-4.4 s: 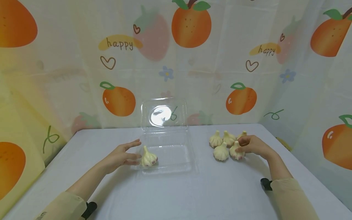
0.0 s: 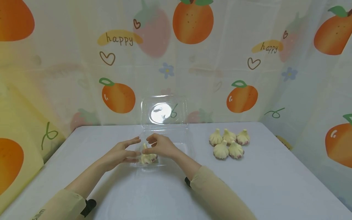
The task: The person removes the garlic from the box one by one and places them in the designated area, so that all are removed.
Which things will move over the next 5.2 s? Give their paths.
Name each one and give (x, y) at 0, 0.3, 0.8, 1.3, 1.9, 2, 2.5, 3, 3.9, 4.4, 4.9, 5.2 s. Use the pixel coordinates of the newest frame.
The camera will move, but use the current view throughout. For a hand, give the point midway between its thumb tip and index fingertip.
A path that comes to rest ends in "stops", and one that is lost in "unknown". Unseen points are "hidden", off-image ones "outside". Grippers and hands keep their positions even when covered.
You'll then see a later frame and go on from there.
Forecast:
white garlic bulb: (149, 157) (149, 157) (148, 156) (148, 155) (149, 150) (150, 149) (157, 146) (163, 142) (176, 136) (184, 131) (192, 127) (196, 125)
right hand: (142, 145) (142, 150) (142, 156) (143, 156) (144, 151) (145, 149) (151, 146) (157, 142) (170, 134) (179, 130) (188, 126) (192, 124)

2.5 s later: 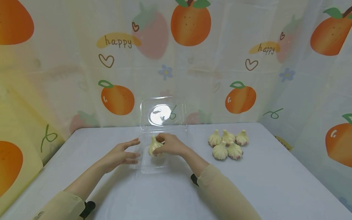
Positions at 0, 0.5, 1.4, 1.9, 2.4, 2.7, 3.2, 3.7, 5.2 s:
white garlic bulb: (156, 147) (162, 144) (175, 137) (183, 132) (191, 128) (195, 126) (203, 123) (215, 121) (246, 131)
right hand: (150, 147) (157, 143) (169, 135) (178, 132) (187, 127) (191, 125) (199, 122) (211, 120) (241, 129)

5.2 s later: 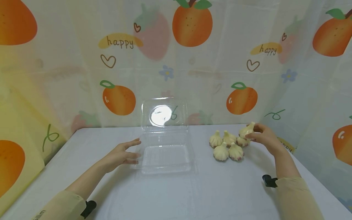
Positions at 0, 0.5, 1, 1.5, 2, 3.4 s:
white garlic bulb: (247, 132) (252, 136) (252, 143) (251, 147) stops
right hand: (242, 130) (247, 135) (246, 143) (246, 146) (247, 146) (250, 120)

